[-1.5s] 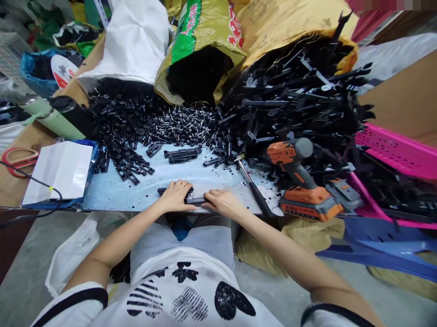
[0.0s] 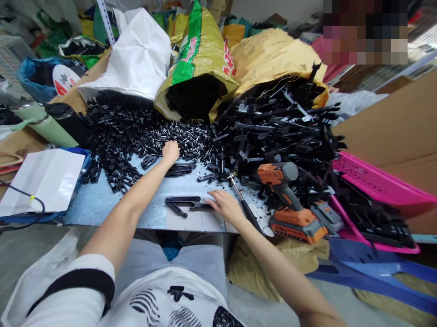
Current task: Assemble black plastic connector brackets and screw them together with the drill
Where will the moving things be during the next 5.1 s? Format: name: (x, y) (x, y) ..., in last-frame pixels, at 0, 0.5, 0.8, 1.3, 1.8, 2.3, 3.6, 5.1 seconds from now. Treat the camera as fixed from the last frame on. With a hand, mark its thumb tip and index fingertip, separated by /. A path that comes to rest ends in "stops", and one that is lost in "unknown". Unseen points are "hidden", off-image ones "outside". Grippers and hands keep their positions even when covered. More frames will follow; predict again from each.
black hinged plastic bracket: (182, 202) (182, 202) (182, 202) (183, 200) (183, 200) (183, 201) (174, 180) (172, 179)
long black forked plastic arm: (207, 207) (209, 206) (209, 206) (209, 206) (207, 204) (207, 204) (196, 180) hidden
left hand: (178, 146)/(177, 144) (161, 189)/(165, 187) (161, 196)/(168, 196) (169, 201)/(172, 194) (198, 215)/(193, 196) (195, 208)/(192, 196) (193, 187)/(185, 171) (172, 211)/(175, 207)
right hand: (208, 199)/(208, 193) (185, 146)/(184, 144) (194, 169)/(194, 167) (199, 196)/(198, 196) (201, 209)/(196, 195) (202, 206)/(195, 195) (229, 157)/(230, 151) (182, 209)/(182, 210)

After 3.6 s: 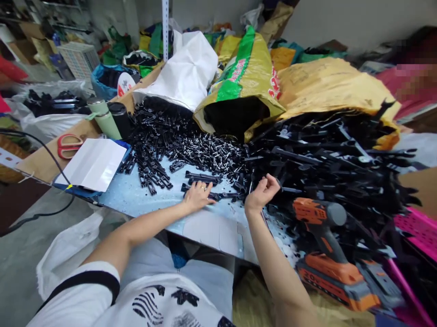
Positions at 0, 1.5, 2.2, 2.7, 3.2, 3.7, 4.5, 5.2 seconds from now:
black plastic channel piece: hidden (202, 222) (199, 221) (201, 220) (203, 221) (203, 220) (198, 216) (207, 173)
left hand: (217, 202)/(212, 185) (191, 220)/(195, 217) (192, 221)/(193, 217) (191, 224)/(197, 221) (190, 223)/(196, 221) (191, 223)/(196, 221) (193, 221)/(195, 209) (192, 220)/(194, 215)
right hand: (265, 182)/(266, 176) (202, 221)/(202, 222) (201, 217)/(203, 221) (201, 218)/(202, 221) (214, 204)/(211, 204) (198, 221)/(196, 219) (205, 221)/(205, 221) (213, 172)/(211, 175)

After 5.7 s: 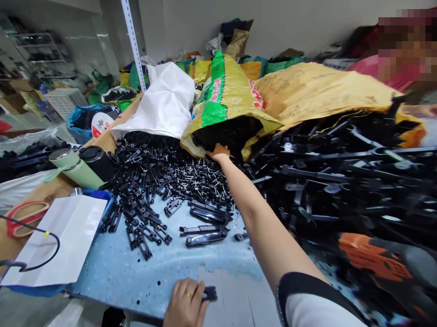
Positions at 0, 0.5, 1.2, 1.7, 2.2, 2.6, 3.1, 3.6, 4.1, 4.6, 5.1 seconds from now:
short black plastic connector link: (203, 294) (203, 297) (198, 292) (194, 289) (198, 284) (195, 302) (201, 273) (197, 292) outside outside (205, 298)
yellow woven sack with green stripe: (227, 109) (227, 109) hidden hidden (216, 108) stops
black plastic channel piece: hidden hidden hidden hidden hidden (193, 162) (238, 279) (232, 304) outside outside (227, 325)

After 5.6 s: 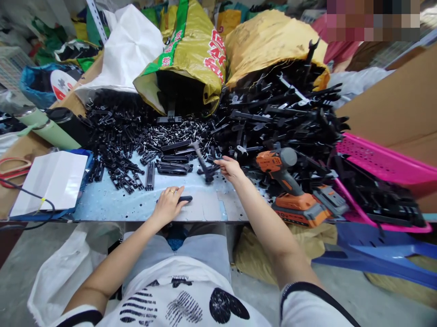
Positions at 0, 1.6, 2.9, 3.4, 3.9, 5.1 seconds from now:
long black forked plastic arm: (203, 162) (212, 183) (206, 208) (211, 208) stops
left hand: (185, 200)/(186, 187) (188, 184)/(185, 179) (159, 141)/(157, 140) (155, 137)/(152, 138) (161, 195)/(161, 195) (174, 212)/(168, 216)
right hand: (214, 163)/(221, 156) (207, 188)/(210, 185) (202, 211)/(205, 205) (197, 138)/(197, 136) (193, 156)/(197, 155) (167, 205)/(160, 196)

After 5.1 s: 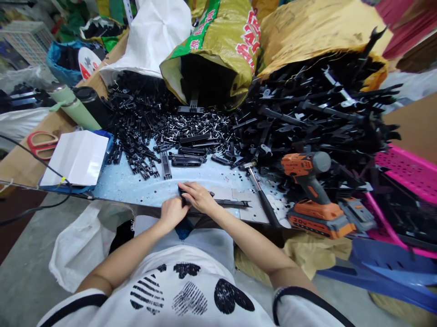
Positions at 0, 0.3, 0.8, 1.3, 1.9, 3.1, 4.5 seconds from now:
black plastic channel piece: (197, 193) (197, 194) (202, 201) (205, 244) (196, 230) hidden hidden
long black forked plastic arm: (229, 203) (229, 203) (224, 210) (227, 243) (216, 236) hidden hidden
black hinged plastic bracket: hidden hidden hidden hidden hidden (221, 137) (196, 182)
left hand: (188, 203)/(181, 206) (187, 205)/(183, 207) (209, 206)/(200, 201) (194, 226)/(196, 237) (191, 222)/(184, 220) (223, 162)/(223, 163) (190, 186)/(191, 177)
right hand: (183, 195)/(176, 185) (183, 196)/(178, 187) (224, 215)/(233, 214) (238, 236)/(218, 227) (224, 235)/(226, 229) (224, 143)/(224, 132) (197, 186)/(192, 172)

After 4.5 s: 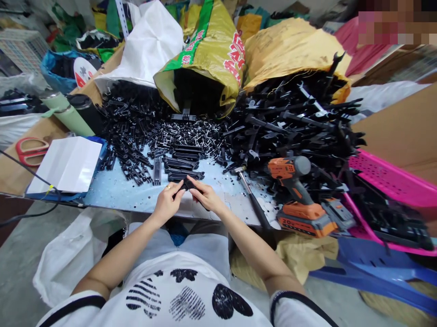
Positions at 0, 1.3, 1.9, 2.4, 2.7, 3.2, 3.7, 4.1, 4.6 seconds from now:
black hinged plastic bracket: (190, 186) (185, 197) (184, 197) (182, 198) (181, 199) (188, 197) stops
long black forked plastic arm: hidden (207, 176) (209, 207) (209, 208) (209, 205) (215, 206) stops
left hand: (183, 189)/(185, 181) (178, 172)/(182, 167) (195, 198)/(198, 193) (202, 215)/(198, 195) (201, 211)/(196, 199) (186, 137)/(188, 131) (184, 134)/(184, 133) (171, 183)/(173, 184) (174, 194)/(178, 191)
right hand: (190, 190)/(186, 176) (220, 176)/(223, 174) (210, 211)/(212, 206) (207, 210)/(212, 208) (208, 207)/(211, 206) (212, 206)/(213, 199) (206, 134)/(203, 134) (206, 154)/(206, 154) (206, 196)/(206, 198)

